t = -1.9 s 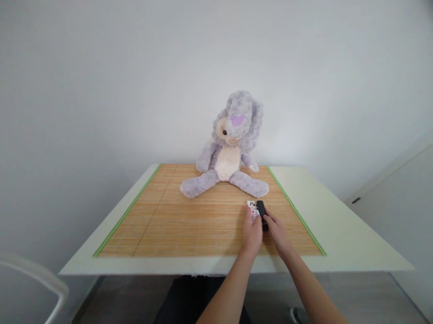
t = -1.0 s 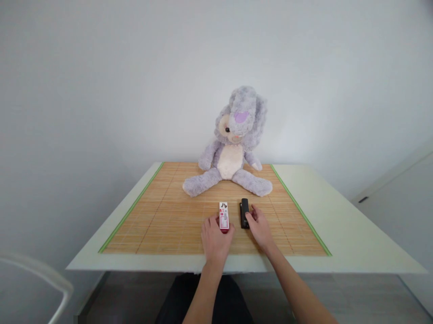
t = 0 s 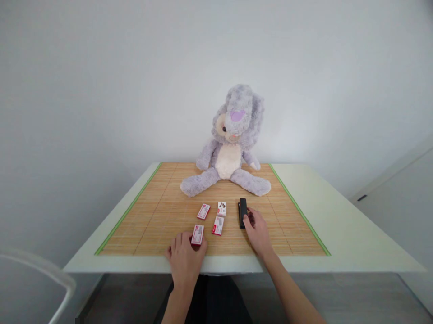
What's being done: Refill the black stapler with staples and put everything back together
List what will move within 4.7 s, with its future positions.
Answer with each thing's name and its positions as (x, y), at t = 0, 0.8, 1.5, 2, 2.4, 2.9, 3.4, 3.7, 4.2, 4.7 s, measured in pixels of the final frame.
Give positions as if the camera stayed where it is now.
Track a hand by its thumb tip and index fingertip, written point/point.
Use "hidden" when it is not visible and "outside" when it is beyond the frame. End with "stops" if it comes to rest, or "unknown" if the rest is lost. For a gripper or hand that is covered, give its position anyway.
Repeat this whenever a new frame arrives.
black stapler: (243, 212) (243, 212) (234, 220) (219, 218) (225, 222) (236, 220) stops
red and white staple box with sliding tray: (218, 225) (226, 230) (234, 236) (233, 236) (233, 236) (233, 236) (230, 236) (230, 237) (234, 237) (227, 237)
red and white staple box: (198, 235) (197, 223) stops
left hand: (200, 237)/(195, 236) (227, 223)/(225, 209) (234, 245)/(231, 224) (228, 242)/(225, 225) (229, 242)/(225, 223) (227, 245)/(223, 224) (226, 243)/(228, 234) (224, 245)/(223, 229) (220, 244)/(220, 234) (224, 246)/(219, 224)
right hand: (247, 215)/(246, 209) (245, 215)/(247, 209) (243, 224)/(238, 216) (219, 221)/(216, 217) (235, 209)/(230, 205) (264, 215)/(262, 203) (243, 236)/(240, 239) (239, 238)/(240, 233) (242, 244)/(237, 233) (224, 222)/(223, 220)

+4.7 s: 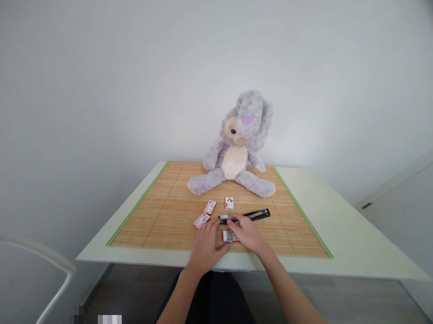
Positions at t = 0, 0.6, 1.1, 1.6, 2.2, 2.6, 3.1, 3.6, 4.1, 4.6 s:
black stapler: (246, 217) (246, 217) (246, 217) (246, 217) (246, 217) (246, 217) (241, 218) (238, 217) (229, 217) (224, 216)
left hand: (229, 244)/(224, 222) (228, 244)/(224, 223) (226, 244)/(227, 234) (227, 244)/(227, 235) (226, 243)/(227, 234) (227, 244)/(227, 233) (228, 244)/(226, 225) (228, 243)/(224, 222) stops
right hand: (229, 221)/(227, 219) (223, 217)/(221, 218) (231, 238)/(228, 240) (232, 238)/(228, 241) (246, 242)/(241, 237) (236, 245)/(233, 238) (264, 211)/(265, 204) (255, 211)/(253, 209) (233, 211)/(238, 210) (222, 217)/(226, 213)

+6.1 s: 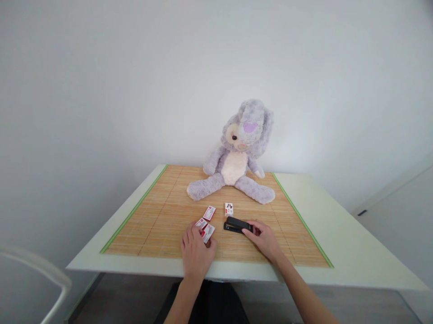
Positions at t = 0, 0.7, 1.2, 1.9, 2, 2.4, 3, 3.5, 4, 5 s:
small white box with a dark picture: (229, 209) (229, 209) (229, 209) (229, 209) (229, 209) (229, 209) (229, 209) (229, 206) (199, 209) (178, 214)
red and white staple box with sliding tray: (208, 233) (210, 234) (213, 229) (173, 229) stops
red and white staple box: (209, 213) (209, 213) (211, 212) (172, 212) stops
red and white staple box: (201, 224) (204, 227) hidden hidden hidden hidden hidden (163, 229) stops
left hand: (208, 238)/(205, 231) (210, 236)/(203, 219) (214, 231)/(212, 216) (176, 229)/(171, 218) (175, 230)/(169, 218) (174, 230)/(168, 219) (177, 229)/(171, 218) (235, 215)/(237, 209) (203, 212)/(203, 214) (162, 217)/(163, 210)
right hand: (245, 230)/(245, 225) (245, 230)/(245, 225) (246, 230)/(245, 224) (246, 230)/(246, 224) (246, 230)/(245, 224) (246, 230)/(245, 224) (246, 230)/(245, 224) (245, 230)/(245, 224) (246, 230)/(245, 224) (238, 235)/(240, 230)

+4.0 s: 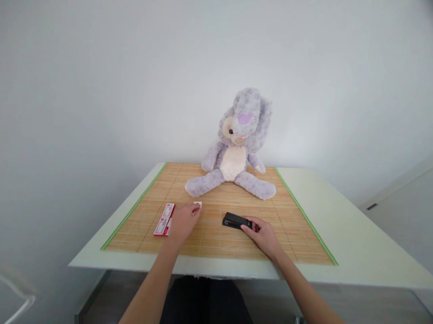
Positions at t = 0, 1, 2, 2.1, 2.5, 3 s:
black stapler: (237, 221) (233, 223) (182, 219) stops
small white box with a dark picture: (198, 206) (178, 211) stops
left hand: (201, 209)/(202, 210) (160, 214)/(162, 207) (169, 216)/(169, 207) stops
right hand: (245, 226)/(244, 220) (237, 232)/(240, 226) (178, 238)/(186, 220) stops

